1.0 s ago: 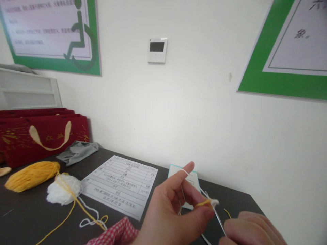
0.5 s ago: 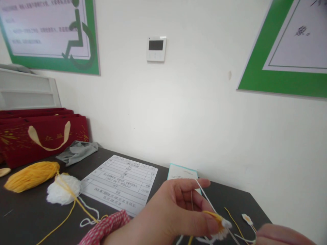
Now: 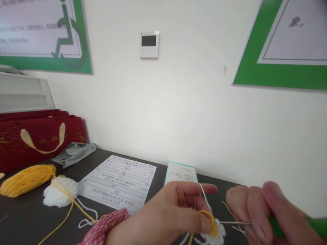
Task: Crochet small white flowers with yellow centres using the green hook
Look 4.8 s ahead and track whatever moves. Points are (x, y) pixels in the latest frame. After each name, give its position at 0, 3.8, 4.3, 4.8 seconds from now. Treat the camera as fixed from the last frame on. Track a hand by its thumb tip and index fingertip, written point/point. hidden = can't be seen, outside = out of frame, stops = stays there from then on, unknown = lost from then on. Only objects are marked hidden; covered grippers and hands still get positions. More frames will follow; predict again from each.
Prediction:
white and yellow crochet flower in progress: (213, 230) (211, 229) (207, 232) (208, 219)
left hand: (224, 237)/(220, 191) (218, 240)/(219, 197) (205, 238)/(226, 213) (218, 225)/(217, 193)

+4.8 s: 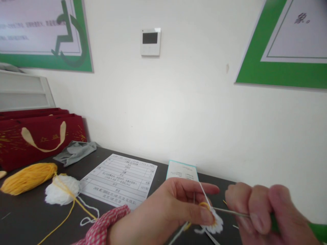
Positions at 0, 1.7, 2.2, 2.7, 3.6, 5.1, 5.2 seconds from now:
green crochet hook: (278, 225) hidden hidden (280, 221) (258, 216) (284, 218) (273, 210)
white and yellow crochet flower in progress: (212, 219) (214, 230) (214, 230) (213, 232) (210, 207) (216, 232) (215, 223)
left hand: (222, 225)/(220, 193) (226, 244)/(216, 189) (220, 244)/(216, 188) outside/(227, 200) (225, 215)/(200, 167) outside/(231, 204) (224, 234)/(222, 190)

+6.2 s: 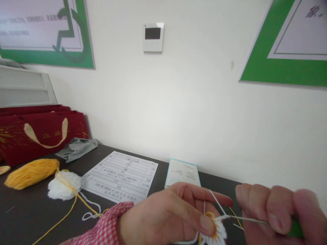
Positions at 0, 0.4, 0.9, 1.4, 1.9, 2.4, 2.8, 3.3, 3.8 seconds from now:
green crochet hook: (295, 229) (247, 203) (201, 217) (205, 215) (209, 213) (209, 218) (211, 222) (211, 226) (209, 224)
white and yellow crochet flower in progress: (214, 230) (212, 211) (179, 229) (185, 240) (187, 240) (185, 239) (186, 240) stops
left hand: (214, 239)/(234, 206) (217, 219)/(214, 182) (186, 244)/(185, 206) outside/(190, 216) outside/(192, 226) (191, 244)/(190, 219) outside/(190, 219) stops
right hand: (299, 192)/(291, 237) (241, 173)/(244, 207) (199, 198)/(194, 225) unknown

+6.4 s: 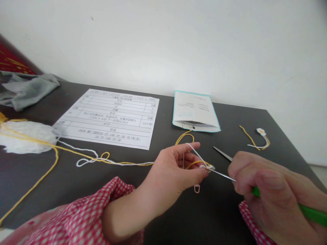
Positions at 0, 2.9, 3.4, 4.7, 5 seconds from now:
green crochet hook: (276, 201) (217, 176) (223, 180) (248, 181) (249, 186)
white and yellow crochet flower in progress: (206, 168) (209, 159) (217, 159) (206, 158) (207, 160)
left hand: (224, 177)/(203, 145) (228, 165)/(193, 130) (216, 162)/(197, 123) (194, 157)/(182, 115) (196, 157)/(189, 112)
right hand: (256, 172)/(250, 202) (224, 220)/(216, 191) (227, 223)/(214, 193) (219, 172)/(211, 168) (221, 178)/(214, 172)

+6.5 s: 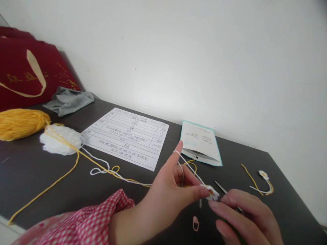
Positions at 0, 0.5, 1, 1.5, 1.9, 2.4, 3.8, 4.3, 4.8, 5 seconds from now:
green crochet hook: hidden hidden outside (282, 231) (243, 197) (247, 198) (265, 212) (260, 206) (252, 210) (251, 217)
white and yellow crochet flower in progress: (211, 194) (214, 203) (212, 209) (210, 221) (208, 203) (205, 203) (204, 216) (205, 208) (208, 200) (206, 193)
left hand: (222, 189)/(180, 143) (221, 207)/(189, 153) (220, 208)/(190, 147) (218, 218)/(209, 182) (216, 197)/(198, 158) (225, 204)/(197, 166) (218, 214)/(207, 180) (220, 206)/(198, 167) (223, 202)/(190, 154) (221, 203)/(190, 150)

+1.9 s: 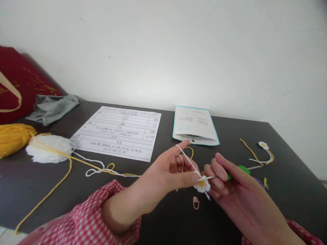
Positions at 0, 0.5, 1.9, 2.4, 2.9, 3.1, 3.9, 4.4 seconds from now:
green crochet hook: (236, 172) (241, 173) (259, 184) (253, 179) (245, 184) (244, 192) (243, 190) (246, 189)
white and yellow crochet flower in progress: (202, 184) (200, 185) (199, 197) (200, 190) (202, 181) (199, 175) (203, 190) (202, 178)
left hand: (207, 177)/(191, 141) (216, 183)/(192, 149) (209, 194)/(202, 161) (211, 187)/(193, 151) (214, 182)/(184, 139) (212, 183)/(182, 134) (183, 145)/(192, 145) (214, 182)/(190, 137)
right hand: (219, 157)/(225, 181) (222, 152)/(228, 180) (237, 159)/(240, 201) (237, 154)/(237, 191) (229, 166)/(221, 184) (203, 181)/(216, 183) (205, 187)/(222, 193) (207, 181)/(222, 186)

